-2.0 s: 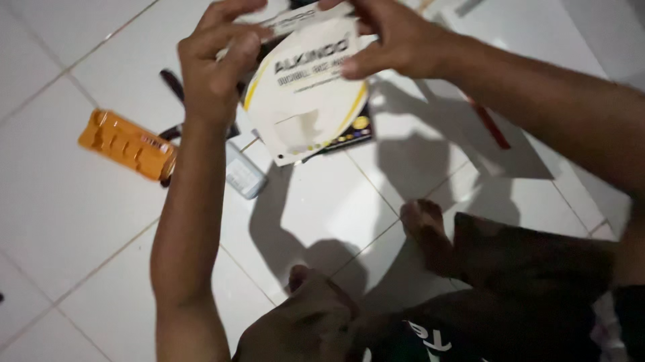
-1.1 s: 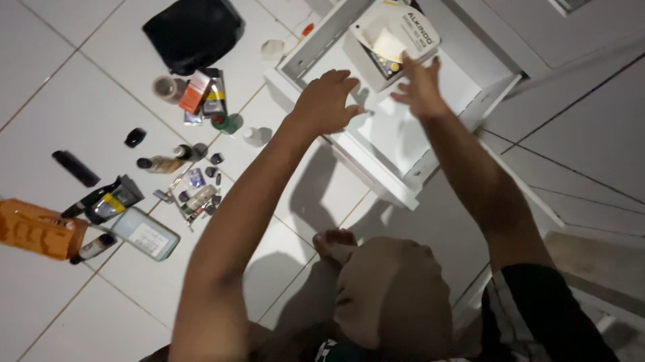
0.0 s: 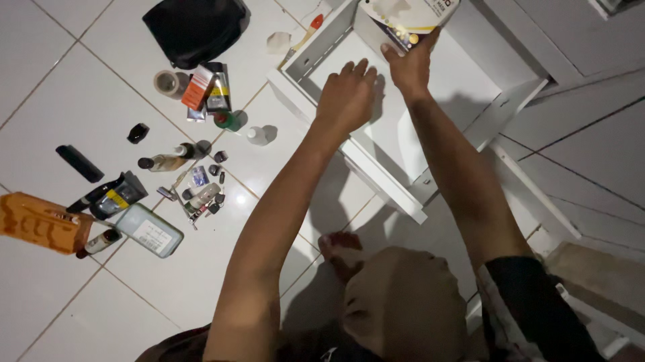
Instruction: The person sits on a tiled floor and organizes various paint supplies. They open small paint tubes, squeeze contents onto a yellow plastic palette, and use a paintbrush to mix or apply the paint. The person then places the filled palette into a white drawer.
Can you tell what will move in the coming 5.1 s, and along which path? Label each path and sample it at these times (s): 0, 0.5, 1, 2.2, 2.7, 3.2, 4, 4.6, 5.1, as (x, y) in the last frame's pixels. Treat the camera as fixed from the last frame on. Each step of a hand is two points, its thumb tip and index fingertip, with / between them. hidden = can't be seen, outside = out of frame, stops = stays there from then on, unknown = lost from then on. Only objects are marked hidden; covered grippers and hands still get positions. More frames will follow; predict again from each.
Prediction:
white Alkindo cardboard box: (405, 20) (386, 54) (313, 121) stops
orange plastic tray: (44, 223) (44, 223) (44, 223) (44, 223) (44, 223) (51, 256) (51, 251) (96, 191) (110, 142)
paintbrush with red-tipped handle: (305, 36) (305, 36) (305, 36) (305, 36) (305, 36) (305, 36) (305, 36) (305, 36) (330, 75)
black electric trimmer: (93, 197) (93, 197) hidden (109, 177) (92, 188) (157, 182) (155, 178) (150, 194) (150, 194)
glass bottle with black cap: (159, 162) (159, 162) (159, 162) (181, 140) (163, 154) stops
small pink and black tube: (63, 216) (63, 216) (63, 216) (63, 216) (63, 216) (63, 216) (107, 204) hidden hidden
left hand: (369, 91)/(370, 72) (281, 105)/(279, 98) (59, 171)/(56, 168) (109, 210)/(96, 195) (131, 180)/(100, 166) (44, 249)/(20, 259) (94, 235)/(62, 222) (98, 204)/(77, 195) (131, 116)/(124, 122)
right hand: (387, 49)/(442, 22) (359, 63)/(396, 17) (199, 101)/(191, 91) (184, 138)/(176, 118) (134, 174)/(132, 150) (174, 185)/(187, 171) (199, 188)/(203, 163) (244, 206)/(234, 203) (303, 80)/(312, 70)

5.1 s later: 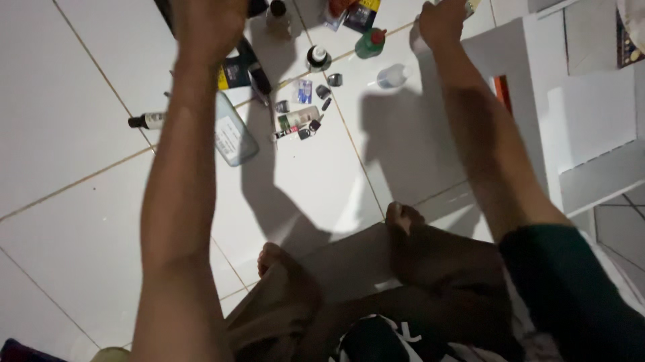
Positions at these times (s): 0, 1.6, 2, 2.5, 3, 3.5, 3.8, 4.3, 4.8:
orange plastic tray: (254, 6) (271, 19) (238, 47) (180, 95) (181, 103) (183, 114) (186, 113) (182, 116) (219, 118)
paintbrush with red-tipped handle: (469, 6) hidden (292, 8) (175, 87) (168, 114) (142, 127) (165, 110) (168, 127) (184, 83)
left hand: outside (263, 18)/(258, 0) (236, 42)/(224, 15) (180, 101)/(141, 78) (185, 126)/(159, 105) (180, 127)/(156, 106) (175, 128)/(151, 106) (176, 129)/(146, 102) (207, 141)/(185, 101)

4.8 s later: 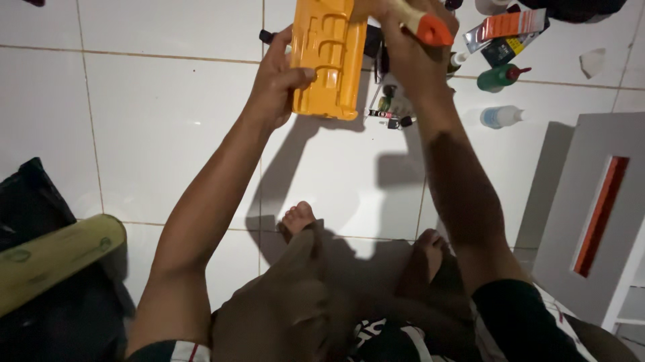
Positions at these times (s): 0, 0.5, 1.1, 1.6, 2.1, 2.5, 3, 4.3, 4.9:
orange plastic tray: (329, 58) (326, 58) (317, 54) (318, 50) (337, 66) (334, 63) (325, 53) (259, 47) (238, 85)
paintbrush with red-tipped handle: (405, 14) (397, 30) (410, 25) (400, 30) (408, 27) (410, 11) (410, 21) (340, 111) (326, 166)
left hand: (308, 76)/(302, 25) (311, 75)/(296, 24) (303, 68)/(288, 13) (301, 64)/(289, 11) (311, 81)/(307, 19) (309, 87)/(311, 20) (312, 75)/(293, 5) (239, 33)/(221, 9) (229, 113)/(233, 104)
right hand: (385, 11)/outside (379, 24)/(378, 5) (387, 33)/(384, 26) (382, 40)/(381, 26) (384, 30)/(387, 12) (382, 26)/(388, 8) (389, 26)/(389, 12) (338, 116)/(339, 115) (324, 168)/(335, 160)

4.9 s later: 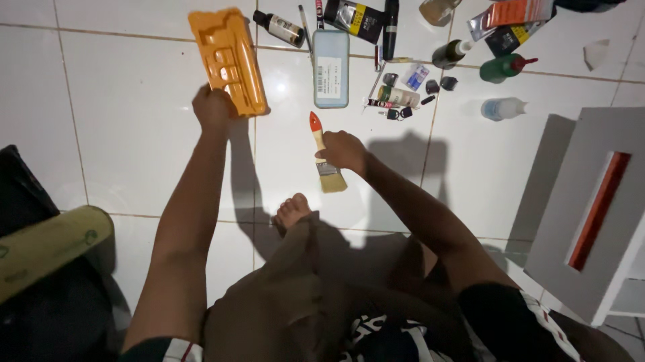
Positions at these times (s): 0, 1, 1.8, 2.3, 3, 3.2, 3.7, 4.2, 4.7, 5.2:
orange plastic tray: (229, 62) (284, 87) (328, 79) stops
paintbrush with red-tipped handle: (324, 156) (327, 148) (327, 148) (327, 148) (343, 163) (385, 97) (494, 52) (494, 56) (512, 62) (504, 58)
black trimmer comb guard: (390, 79) (379, 78) (388, 55) (385, 61) (386, 71) (376, 64) (393, 76) (394, 74) (390, 68) (384, 60)
left hand: (217, 93)/(222, 83) (265, 109)/(258, 98) (370, 54)/(381, 36) (371, 55)/(374, 49) (347, 73)/(364, 77) (343, 65)/(359, 70) (355, 70)/(372, 77) (355, 64)/(376, 70) (359, 61)/(384, 56) (374, 47)/(380, 40)
right hand: (317, 156)/(329, 149) (377, 74)/(382, 68) (402, 55)/(391, 60) (402, 66)/(390, 66) (327, 140)/(335, 117) (375, 86)/(383, 71) (508, 48)/(576, 24) (498, 85)/(583, 40) (518, 44)/(575, 13) (461, 48)/(490, 19)

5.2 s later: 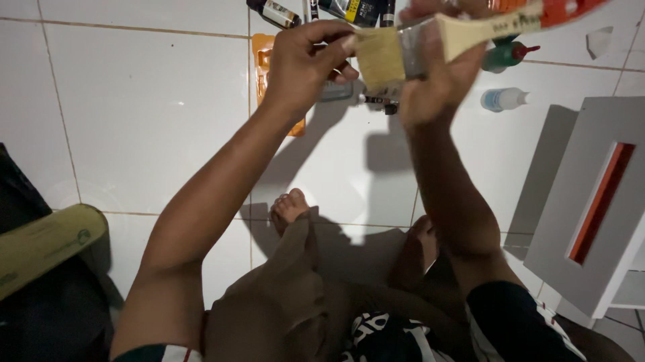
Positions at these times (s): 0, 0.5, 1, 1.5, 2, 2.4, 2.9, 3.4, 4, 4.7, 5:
paintbrush with red-tipped handle: (459, 36) (427, 45) (440, 41) (435, 42) (428, 41) (454, 32) (419, 52) (425, 35) (429, 50) (432, 60) (346, 83)
black trimmer comb guard: (341, 55) (325, 33) (338, 30) (343, 34) (335, 38) (330, 41) (328, 40) (327, 39) (363, 60) (360, 56) (294, 71)
left hand: (348, 41)/(354, 33) (330, 37)/(336, 20) (336, 33)/(341, 13) (344, 36)/(347, 15) (349, 41)/(351, 14) (329, 29)/(337, 21) (324, 35)/(332, 27) (328, 35)/(328, 27) (350, 50)/(356, 50) (352, 54)/(353, 31) (300, 59)/(303, 51)
right hand: (432, 30)/outside (386, 44)/(409, 13) (389, 36)/(408, 9) (387, 37)/(394, 22) (386, 43)/(389, 25) (406, 29)/(418, 6) (378, 48)/(382, 27) (395, 42)/(393, 25) (394, 59)/(382, 42) (385, 60)/(387, 40) (332, 90)/(338, 89)

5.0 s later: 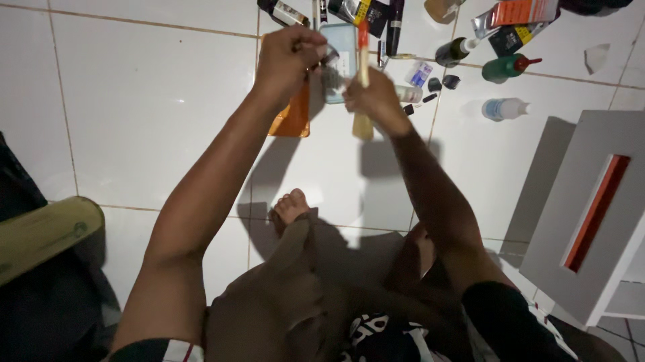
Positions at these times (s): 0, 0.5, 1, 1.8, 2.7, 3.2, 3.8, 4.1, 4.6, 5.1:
orange plastic tray: (290, 106) (290, 106) (290, 106) (282, 93) (277, 89) (304, 69) stops
paintbrush with red-tipped handle: (363, 80) (366, 118) (366, 118) (366, 118) (366, 118) (366, 118) (366, 118) (366, 118) (366, 118) (366, 123)
black trimmer comb guard: (329, 54) (293, 83) (273, 95) (274, 90) (276, 83) (302, 67) stops
black trimmer comb guard: (451, 81) (451, 81) (451, 81) (451, 81) (451, 81) (456, 77) (450, 72) (442, 66) (436, 58) (425, 46)
left hand: (322, 50)/(325, 43) (292, 79)/(293, 78) (272, 87)/(276, 85) (281, 84)/(267, 75) (283, 76)/(263, 62) (331, 66)/(326, 38) (380, 75)/(391, 51) (418, 85)/(440, 56) (408, 71)/(415, 48) (402, 59)/(408, 38)
right hand: (347, 87)/(353, 86) (318, 91)/(323, 70) (286, 102)/(292, 85) (288, 89)/(286, 80) (313, 89)/(306, 78) (455, 86)/(451, 71) (445, 77)/(447, 66) (443, 72)/(427, 58) (436, 75)/(433, 58) (378, 83)/(381, 67)

